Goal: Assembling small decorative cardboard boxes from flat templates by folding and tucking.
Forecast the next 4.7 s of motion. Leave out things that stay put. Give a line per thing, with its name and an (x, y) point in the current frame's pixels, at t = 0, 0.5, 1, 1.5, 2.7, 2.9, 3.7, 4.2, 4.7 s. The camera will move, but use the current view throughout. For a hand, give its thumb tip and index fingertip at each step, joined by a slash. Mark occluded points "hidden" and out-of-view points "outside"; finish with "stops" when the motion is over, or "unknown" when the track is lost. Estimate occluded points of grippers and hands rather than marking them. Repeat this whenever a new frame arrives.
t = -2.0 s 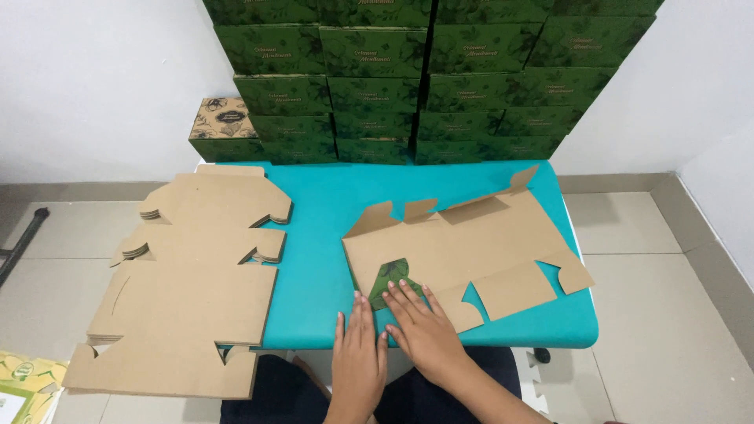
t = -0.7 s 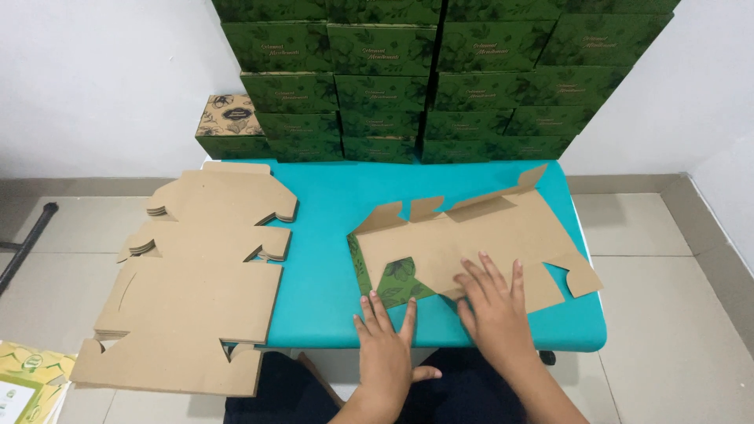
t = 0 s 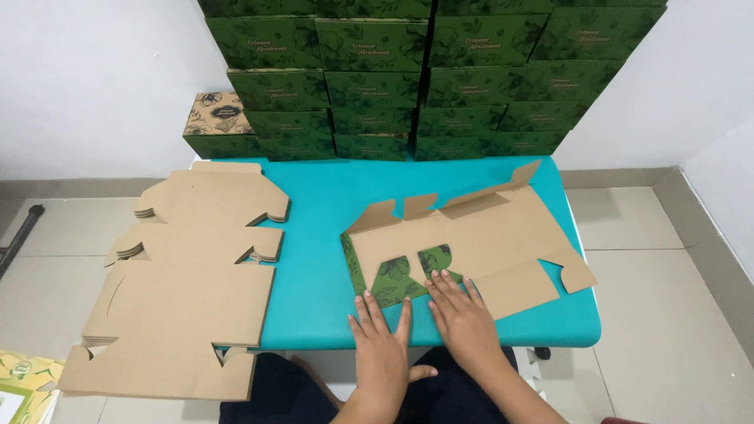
green and brown floral cardboard box: (462, 241) (464, 239) (464, 241) (463, 239) (446, 255) (439, 257) stops
left hand: (434, 375)/(404, 299) (437, 373)/(404, 297) (438, 369)/(405, 298) (439, 371)/(407, 297) (460, 394)/(438, 325) (451, 362)/(414, 300) (451, 352)/(413, 289) stops
right hand: (430, 306)/(430, 281) (442, 318)/(438, 289) (499, 307)/(493, 274) (477, 259)/(532, 226) (468, 289)/(501, 263) (472, 309)/(496, 278) (479, 269)/(480, 248) (483, 285)/(494, 259) (566, 315)/(569, 276)

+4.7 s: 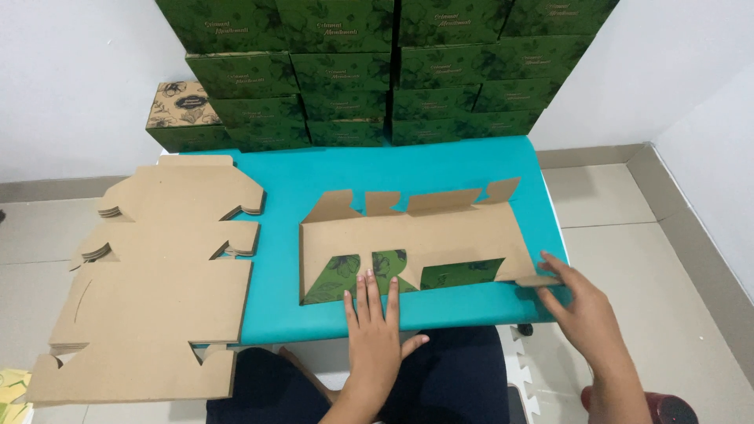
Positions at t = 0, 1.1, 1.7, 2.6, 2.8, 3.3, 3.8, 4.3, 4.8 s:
green and brown floral cardboard box: (415, 245) (414, 244) (407, 244) (409, 245) (413, 244) (420, 242) (424, 242) (434, 243) (434, 254)
left hand: (430, 338)/(392, 278) (439, 283)/(438, 261) (441, 284)/(444, 273) (416, 293)/(408, 290) (429, 285)/(424, 281) (443, 282)/(440, 278) (454, 273)/(457, 270) (406, 274)/(412, 276) (354, 240)/(370, 226)
right hand: (542, 296)/(545, 257) (503, 269)/(499, 265) (474, 270)/(467, 261) (475, 276)/(470, 266) (475, 278)/(469, 268) (478, 278)/(470, 271) (476, 275)/(464, 267) (542, 254)/(540, 224) (481, 279)/(468, 267)

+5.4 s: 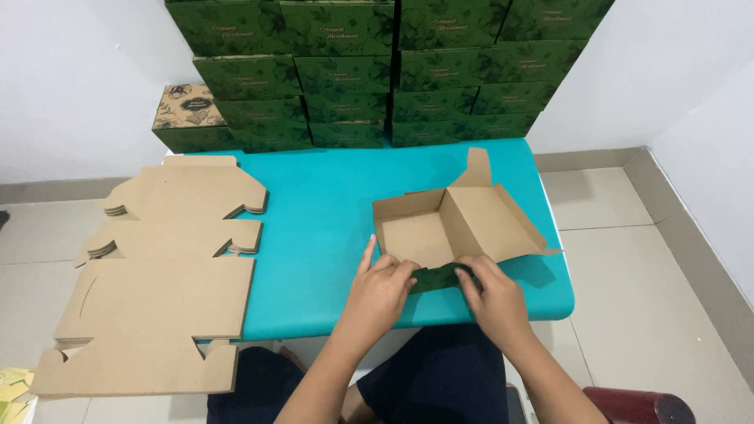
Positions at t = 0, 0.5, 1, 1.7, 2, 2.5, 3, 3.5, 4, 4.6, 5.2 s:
green and brown floral cardboard box: (454, 232) (452, 230) (454, 229) (451, 230) (451, 230) (452, 231) (442, 233) (434, 232) (436, 232) (438, 248) (439, 254)
left hand: (414, 277)/(417, 269) (416, 279)/(419, 269) (421, 280)/(422, 268) (417, 275)/(409, 269) (413, 273)/(413, 267) (426, 280)/(420, 270) (413, 289)/(403, 283) (347, 196)/(366, 195) (403, 199)/(397, 184) (391, 226)/(381, 202) (376, 235)/(377, 209)
right hand: (462, 272)/(456, 264) (453, 272)/(445, 266) (442, 276)/(431, 270) (441, 274)/(430, 266) (441, 274)/(432, 267) (443, 279)/(433, 267) (469, 262)/(469, 272) (517, 191)/(491, 195) (472, 196)/(484, 177) (490, 234)/(499, 250) (495, 246)/(497, 259)

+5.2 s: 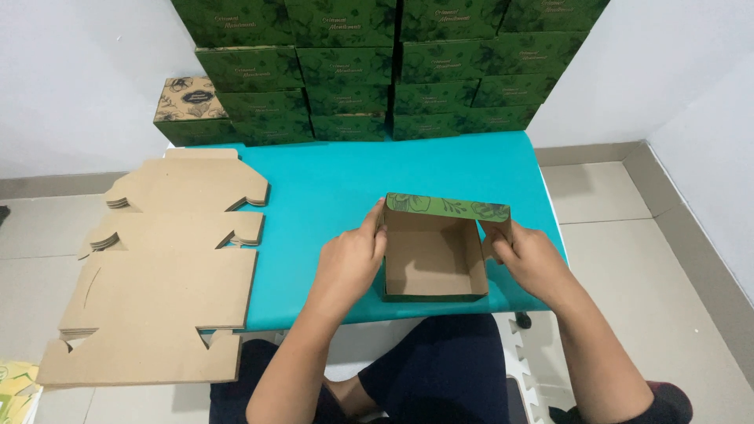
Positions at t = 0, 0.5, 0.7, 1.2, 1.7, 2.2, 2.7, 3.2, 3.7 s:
left hand: (377, 228)/(377, 202) (375, 237)/(375, 204) (374, 239)/(375, 207) (378, 244)/(376, 208) (380, 262)/(381, 216) (388, 264)/(381, 217) (398, 278)/(383, 226) (388, 291)/(392, 276) (387, 298)/(389, 292)
right hand: (496, 238)/(498, 252) (489, 238)/(487, 242) (492, 241)/(489, 247) (494, 247)/(485, 219) (488, 260)/(484, 211) (486, 267)/(501, 218) (487, 291)/(480, 233) (477, 300)/(463, 277) (481, 297)/(476, 289)

